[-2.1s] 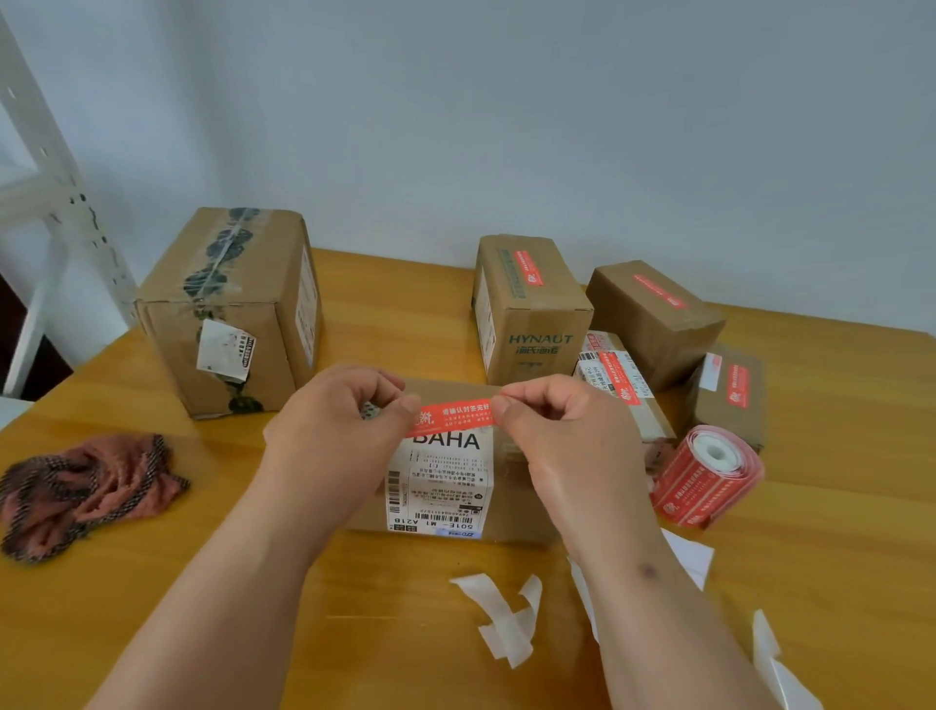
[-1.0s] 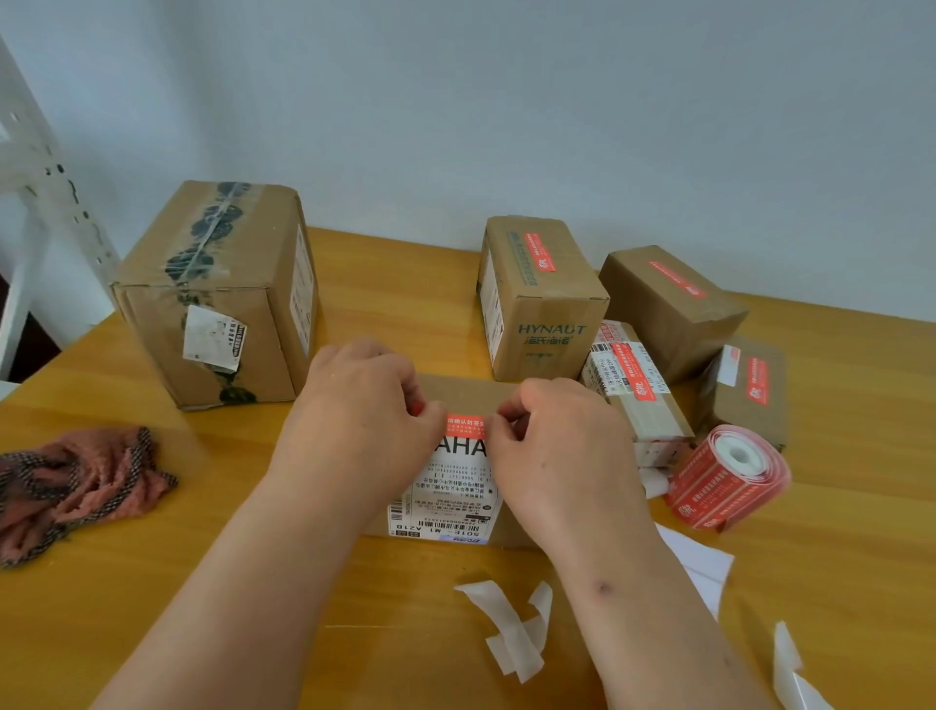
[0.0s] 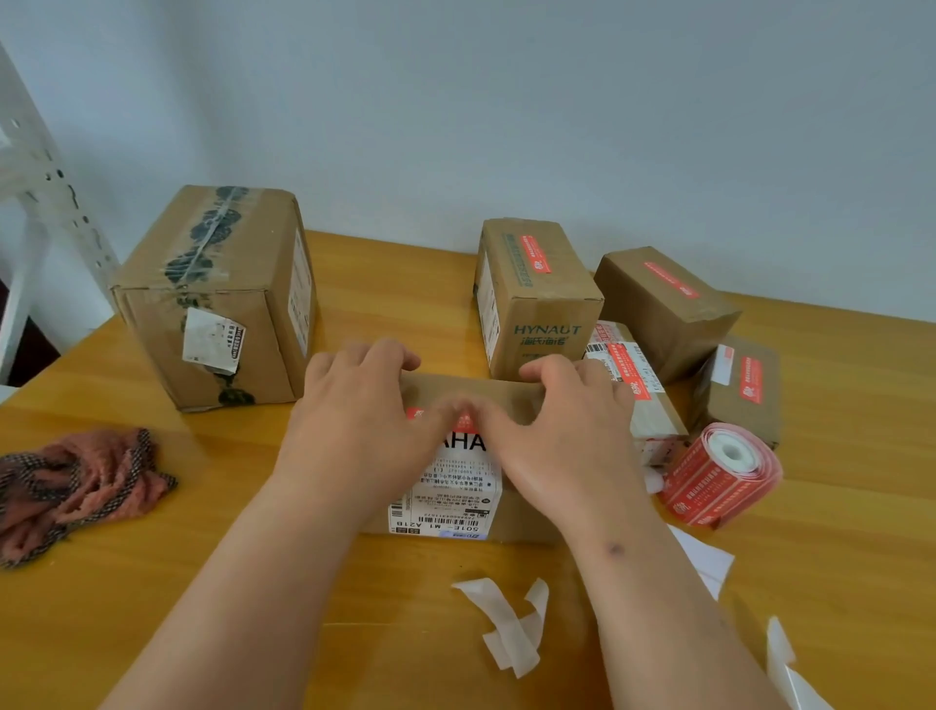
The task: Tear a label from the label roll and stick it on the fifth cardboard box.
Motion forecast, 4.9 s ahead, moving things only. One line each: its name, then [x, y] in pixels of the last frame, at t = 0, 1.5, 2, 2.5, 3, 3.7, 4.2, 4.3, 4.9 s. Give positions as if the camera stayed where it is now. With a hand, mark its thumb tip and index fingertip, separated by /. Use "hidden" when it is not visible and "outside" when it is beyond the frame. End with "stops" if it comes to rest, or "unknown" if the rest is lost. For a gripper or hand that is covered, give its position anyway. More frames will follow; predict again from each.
INS BAHA cardboard box: [443, 460] [460, 457] [483, 471] stops
strip of red labels: [699, 562] [699, 562] [699, 562] [685, 588] [669, 486] [650, 568] [637, 567] [635, 567] [668, 586]
left hand: [452, 385]/[415, 349] [336, 370]/[360, 410] [520, 423]/[532, 422] [665, 551]/[693, 515] [632, 497]/[627, 480] [668, 480]/[655, 515] [643, 476]/[641, 525] [645, 478]/[641, 529] [676, 484]/[644, 519]
right hand: [483, 392]/[519, 360] [561, 375]/[555, 408] [578, 578]/[607, 532] [667, 538]/[665, 544] [734, 446]/[721, 472] [639, 501]/[657, 520] [636, 510]/[662, 541] [635, 513]/[661, 546] [625, 536]/[643, 509]

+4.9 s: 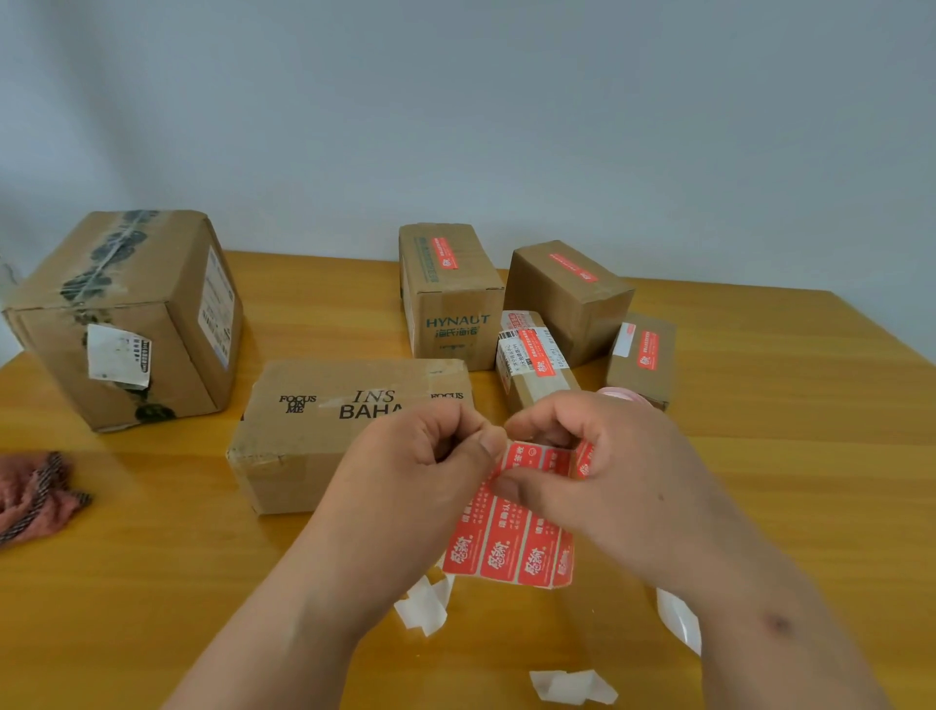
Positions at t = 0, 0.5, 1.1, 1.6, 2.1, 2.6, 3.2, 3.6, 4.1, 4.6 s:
strip of red labels: [519, 515] [514, 496] [529, 500] [536, 512] [534, 501] [548, 511] [540, 496] [544, 495] [557, 484] [546, 527]
red label: hidden hidden [476, 479] [483, 479] [482, 466] [485, 475] [473, 452] [468, 451] [443, 437] [455, 439]
left hand: [513, 423]/[502, 462] [505, 415]/[505, 452] [503, 430]/[502, 441] [514, 444]/[508, 434] [494, 434]/[494, 426] [500, 444]/[491, 419] [477, 422]/[470, 405] [487, 441]/[467, 382] [453, 426]/[440, 386] [465, 420]/[456, 374]
right hand: [481, 477]/[500, 453] [484, 456]/[522, 479] [484, 462]/[530, 486] [484, 481]/[510, 483] [487, 461]/[557, 493] [492, 477]/[509, 468] [488, 450]/[533, 472] [492, 453]/[529, 462] [515, 458]/[547, 461] [529, 401]/[545, 345]

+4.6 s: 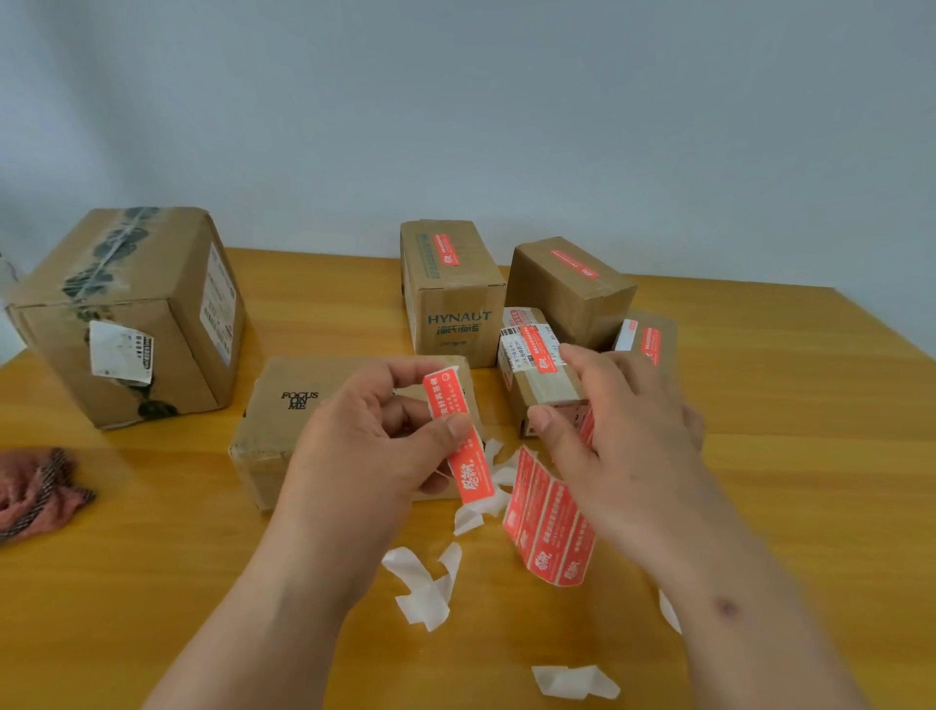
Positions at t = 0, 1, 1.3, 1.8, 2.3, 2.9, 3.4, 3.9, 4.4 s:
strip of red labels: [548, 523] [520, 560] stops
red label: [458, 435] [494, 461] [491, 478] [497, 464] [498, 462] [492, 454] [490, 468] [489, 473] [448, 422]
white label backing scrap: hidden hidden hidden hidden hidden hidden hidden [514, 462] [559, 416]
left hand: [468, 416]/[458, 370] [508, 432]/[500, 458] [503, 426]/[517, 460] [497, 442]/[524, 440] [510, 444]/[527, 435] [486, 450]/[493, 437] [471, 454]/[479, 431] [460, 468]/[466, 463] [421, 447]/[435, 431]
right hand: [532, 397]/[548, 341] [506, 452]/[500, 484] [509, 450]/[494, 481] [505, 438]/[489, 466] [505, 437]/[497, 466] [497, 450]/[493, 480] [484, 459]/[522, 491] [522, 465]/[535, 491] [572, 423]/[593, 460]

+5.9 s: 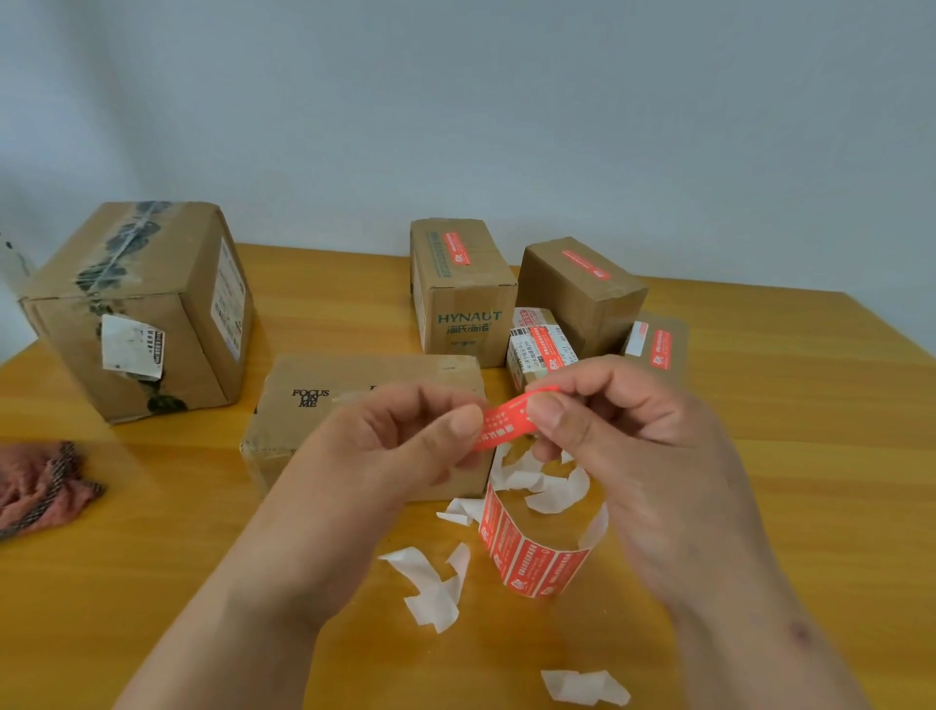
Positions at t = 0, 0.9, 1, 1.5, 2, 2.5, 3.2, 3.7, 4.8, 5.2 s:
INS BAHA cardboard box: [366, 425] [366, 425] [366, 425] [366, 425] [366, 425] [366, 425] [366, 425] [366, 425] [371, 428] [362, 380]
red label: [509, 419] [424, 391] [409, 382] [399, 366] [399, 394] [399, 398] [401, 403] [398, 404] [390, 400] [377, 351]
left hand: [498, 420]/[501, 411] [370, 376]/[365, 399] [355, 369]/[346, 387] [334, 347]/[347, 346] [352, 359]/[347, 332] [360, 365]/[348, 340] [336, 361]/[332, 330] [338, 369]/[339, 330] [357, 422]/[342, 357] [320, 379]/[306, 381]
right hand: [529, 398]/[520, 400] [440, 371]/[465, 294] [429, 362]/[451, 300] [426, 338]/[420, 348] [414, 362]/[417, 341] [408, 364]/[408, 357] [428, 368]/[432, 357] [427, 368]/[432, 345] [408, 461]/[392, 356] [330, 409]/[386, 342]

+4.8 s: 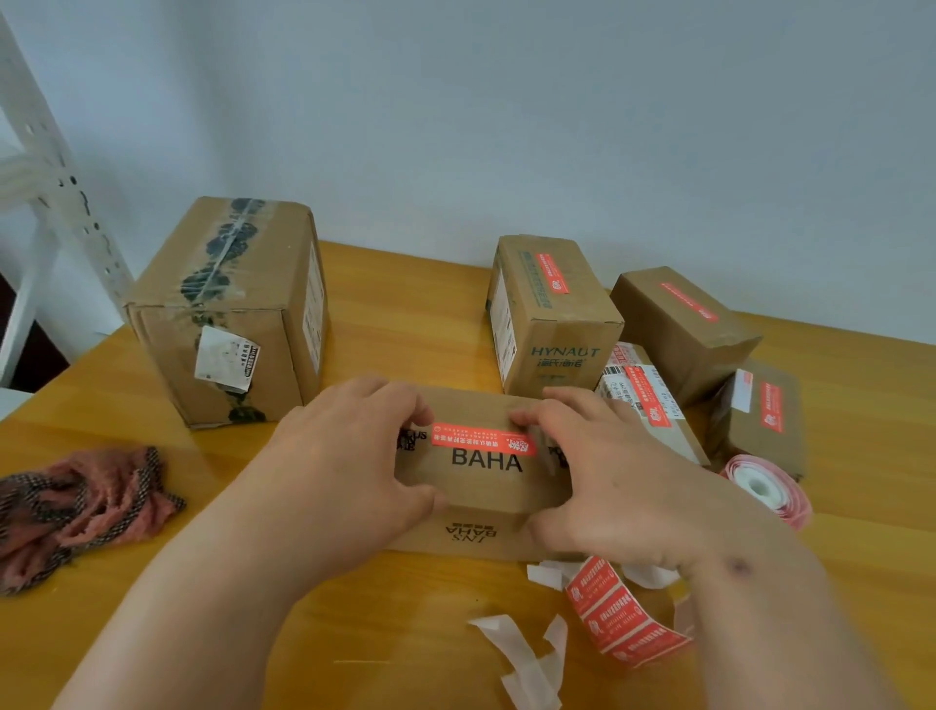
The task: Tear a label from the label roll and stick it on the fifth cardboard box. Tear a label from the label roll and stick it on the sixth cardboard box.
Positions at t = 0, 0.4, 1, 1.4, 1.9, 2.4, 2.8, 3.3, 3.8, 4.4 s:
INS BAHA cardboard box: [469, 476] [455, 415] [459, 326] stops
strip of red labels: [623, 622] [623, 622] [623, 622] [602, 611] [611, 562] [613, 572] [607, 572] [599, 574] [596, 574] [602, 548]
red label: [481, 439] [467, 381] [463, 293] stops
left hand: [469, 479]/[453, 401] [419, 415]/[406, 418] [460, 402]/[424, 338] [585, 541]/[603, 503] [644, 522]/[639, 551] [649, 516]/[642, 554] [643, 507]/[642, 561] [638, 507]/[630, 562] [641, 499]/[632, 557] [635, 490]/[623, 542]
right hand: [517, 525]/[498, 399] [439, 459]/[490, 381] [503, 418]/[494, 379] [593, 639]/[632, 610] [636, 510]/[649, 539] [632, 511]/[660, 545] [630, 523]/[664, 559] [632, 538]/[658, 567] [627, 531]/[644, 546] [619, 536]/[648, 558]

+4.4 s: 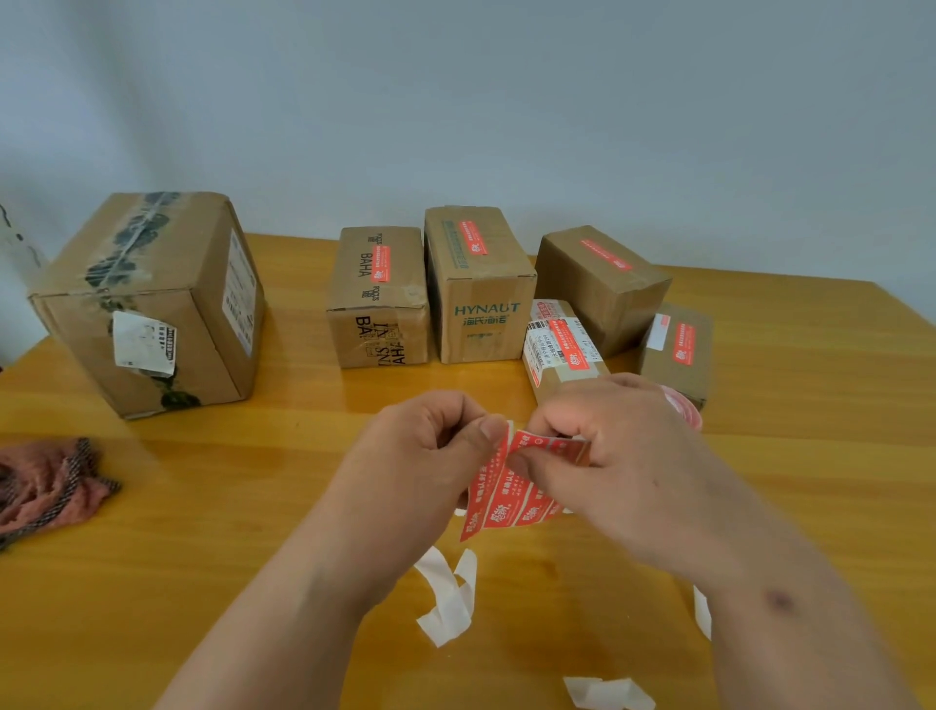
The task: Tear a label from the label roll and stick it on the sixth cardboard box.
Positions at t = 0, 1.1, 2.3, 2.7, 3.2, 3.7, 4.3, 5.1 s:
strip of red labels: [519, 480] [523, 491] [532, 480] [534, 476] [549, 465] [569, 525] [547, 569] [547, 569]
red label: [486, 480] [478, 468] [475, 451] [468, 436] [444, 423] [455, 433] [477, 436] [485, 435]
left hand: [507, 407]/[506, 457] [509, 432]/[502, 465] [493, 422]/[486, 454] [477, 411]/[476, 438] [450, 410]/[451, 430] [469, 417]/[467, 424] [496, 417]/[454, 410] [502, 425]/[497, 441]
right hand: [496, 449]/[526, 467] [475, 482]/[505, 485] [486, 452]/[509, 458] [490, 462]/[518, 466] [508, 453]/[523, 460] [526, 386]/[547, 332] [499, 432]/[498, 457] [496, 427]/[493, 451]

